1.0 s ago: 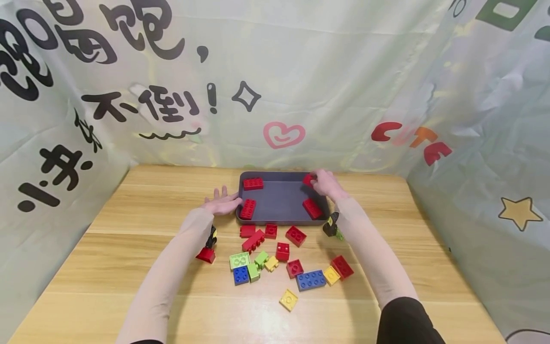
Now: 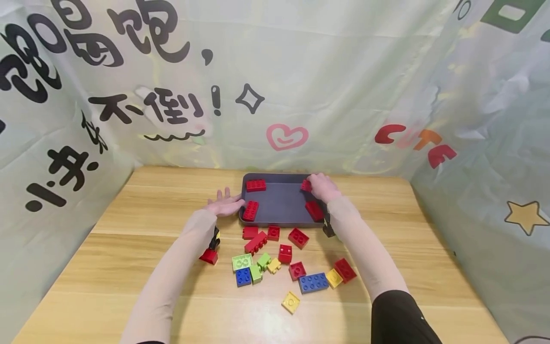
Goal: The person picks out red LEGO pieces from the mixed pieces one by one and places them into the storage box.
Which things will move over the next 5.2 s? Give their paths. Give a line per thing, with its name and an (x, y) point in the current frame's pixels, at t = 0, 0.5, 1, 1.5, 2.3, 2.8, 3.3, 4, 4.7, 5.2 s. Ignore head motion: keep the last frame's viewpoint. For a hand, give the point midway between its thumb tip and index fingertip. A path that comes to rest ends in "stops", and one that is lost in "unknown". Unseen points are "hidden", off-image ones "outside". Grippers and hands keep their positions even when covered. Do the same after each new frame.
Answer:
right hand: (316, 186) (316, 183) (330, 191) (333, 199) stops

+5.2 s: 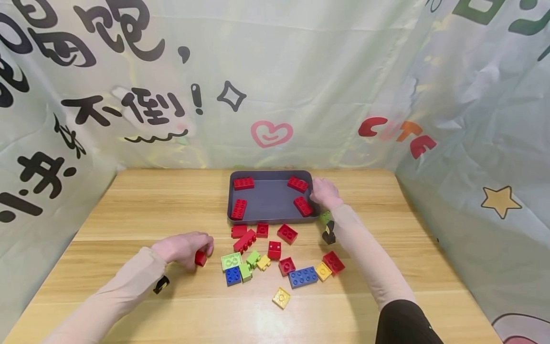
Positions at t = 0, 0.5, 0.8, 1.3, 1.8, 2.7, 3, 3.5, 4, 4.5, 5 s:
rectangular red LEGO brick: (199, 257) (199, 257) (199, 256) (198, 249) (200, 236) (201, 206) (211, 198) (225, 185) (238, 181) (247, 186) (248, 189)
left hand: (199, 263) (200, 262) (200, 260) (203, 255) (206, 243) (218, 208) (221, 197) (231, 179) (247, 181) (252, 184) (250, 193)

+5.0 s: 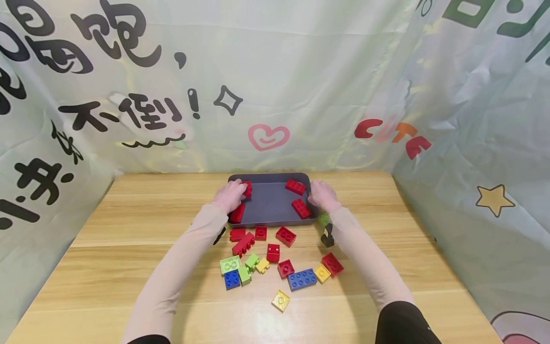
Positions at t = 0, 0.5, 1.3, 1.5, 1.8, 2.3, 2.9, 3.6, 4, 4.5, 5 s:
left hand: (248, 195) (248, 196) (240, 189) (231, 192) stops
right hand: (318, 197) (318, 197) (317, 197) (318, 196) (317, 196) (317, 192) (318, 209) (329, 249) (329, 254) stops

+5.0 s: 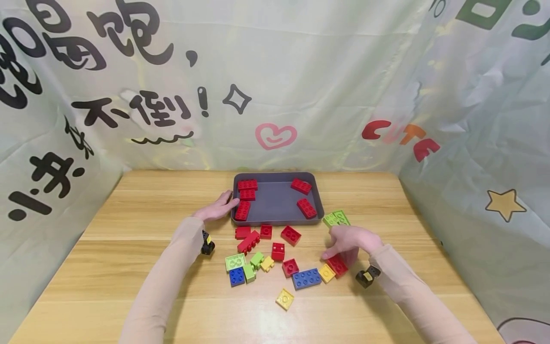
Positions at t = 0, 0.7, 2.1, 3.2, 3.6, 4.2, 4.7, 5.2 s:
rectangular red LEGO brick: (337, 266) (337, 265) (321, 242) (301, 202) (295, 194) (290, 193) stops
right hand: (334, 256) (334, 258) (323, 232) (305, 196) (298, 190) stops

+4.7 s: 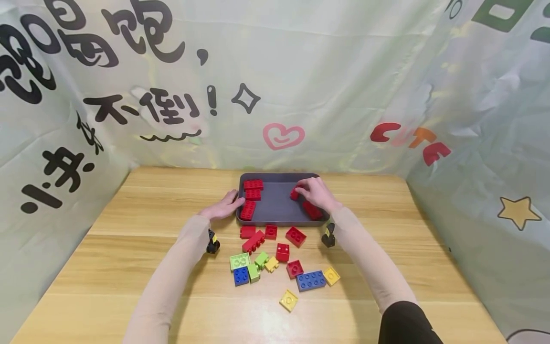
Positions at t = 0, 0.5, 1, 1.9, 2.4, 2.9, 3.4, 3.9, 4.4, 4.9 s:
right hand: (299, 190) (301, 189) (308, 193) (328, 189) (328, 196) stops

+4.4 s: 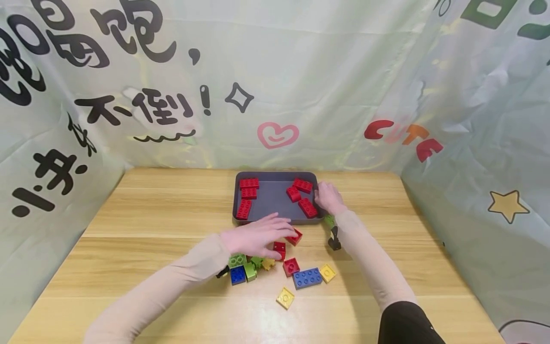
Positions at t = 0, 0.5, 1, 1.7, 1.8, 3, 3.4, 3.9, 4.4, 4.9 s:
square red LEGO brick: (291, 267) (291, 267) (292, 268) (292, 267) (292, 265) (260, 203) (257, 202) (258, 204) (259, 210) (260, 211)
left hand: (293, 249) (298, 269) (299, 271) (298, 271) (298, 270) (271, 205) (267, 203) (266, 204) (267, 211) (267, 214)

